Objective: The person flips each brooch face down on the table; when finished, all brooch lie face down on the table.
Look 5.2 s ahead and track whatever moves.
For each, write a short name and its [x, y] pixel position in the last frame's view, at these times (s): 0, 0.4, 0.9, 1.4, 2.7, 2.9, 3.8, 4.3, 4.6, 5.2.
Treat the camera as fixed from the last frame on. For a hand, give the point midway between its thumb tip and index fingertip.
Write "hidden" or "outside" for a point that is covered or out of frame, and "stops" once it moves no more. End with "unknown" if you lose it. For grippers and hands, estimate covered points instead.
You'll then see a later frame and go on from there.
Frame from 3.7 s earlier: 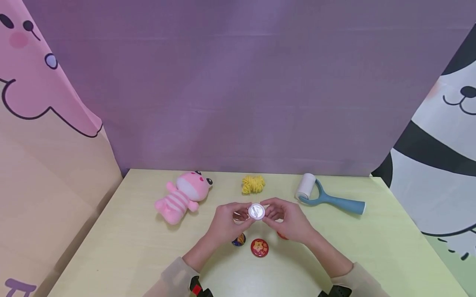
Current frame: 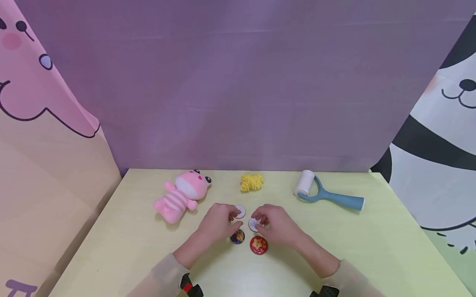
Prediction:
dark blue picture brooch: [237, 237] [237, 237] [237, 236] [237, 237] [236, 216] [237, 214] [239, 220] [236, 228] [235, 233] [234, 235]
left hand: [250, 216] [243, 228] [243, 233] [243, 235] [244, 211] [244, 210] [246, 216] [244, 225] [242, 230] [242, 233]
right hand: [263, 220] [254, 227] [249, 234] [248, 235] [250, 219] [251, 216] [253, 214] [248, 226] [247, 231] [246, 233]

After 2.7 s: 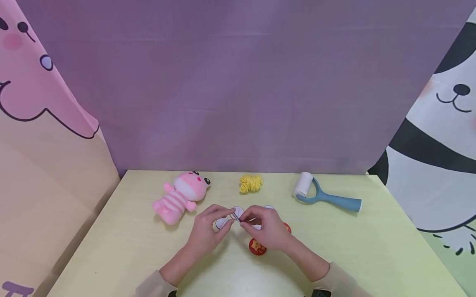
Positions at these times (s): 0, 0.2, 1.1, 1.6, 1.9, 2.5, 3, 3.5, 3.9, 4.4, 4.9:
dark blue picture brooch: [236, 217] [237, 215] [238, 221] [236, 229] [234, 234] [233, 237] [233, 238] [233, 238] hidden hidden hidden
left hand: [243, 213] [243, 211] [245, 218] [243, 226] [241, 232] [241, 235] [240, 237] [244, 231] [258, 238] [264, 246] [264, 244]
right hand: [249, 220] [250, 217] [252, 215] [247, 227] [246, 232] [245, 234] [246, 235] [254, 227] [269, 227] [273, 239] [267, 246]

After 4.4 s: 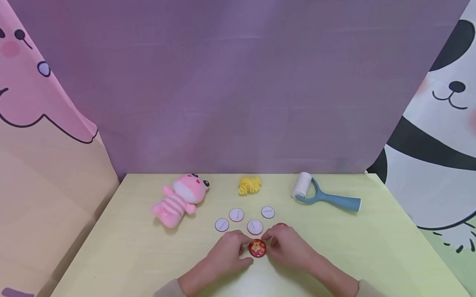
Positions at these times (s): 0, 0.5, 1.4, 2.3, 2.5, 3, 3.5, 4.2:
red brooch with gold star: [257, 248] [257, 249] [257, 246] [256, 235] [257, 234] [256, 233] [256, 232] [256, 239]
left hand: [264, 248] [264, 246] [263, 244] [260, 231] [260, 229] [261, 229] [261, 230] [261, 238]
right hand: [273, 241] [267, 247] [272, 246] [272, 233] [271, 232] [270, 227] [270, 226] [270, 235]

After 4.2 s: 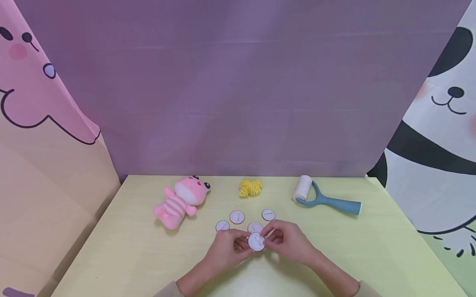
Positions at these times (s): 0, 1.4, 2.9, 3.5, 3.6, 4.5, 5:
red brooch with gold star: [257, 242] [257, 250] [257, 255] stops
left hand: [262, 240] [264, 252] [278, 234] [287, 227] [287, 228] [287, 230] [289, 226]
right hand: [271, 237] [269, 250] [294, 221] [296, 227] [296, 228] [292, 235] [294, 232]

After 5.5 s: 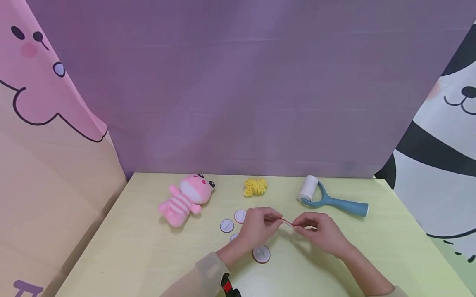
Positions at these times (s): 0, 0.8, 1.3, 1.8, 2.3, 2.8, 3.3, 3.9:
red brooch with gold star: [288, 224] [292, 216] [293, 217] [292, 217] [292, 219] [291, 224] [290, 229] [289, 236]
left hand: [290, 217] [293, 210] [294, 210] [294, 212] [296, 216] [296, 220] [294, 225] [294, 233]
right hand: [300, 225] [305, 217] [307, 214] [306, 212] [304, 213] [303, 220] [300, 230] [299, 236]

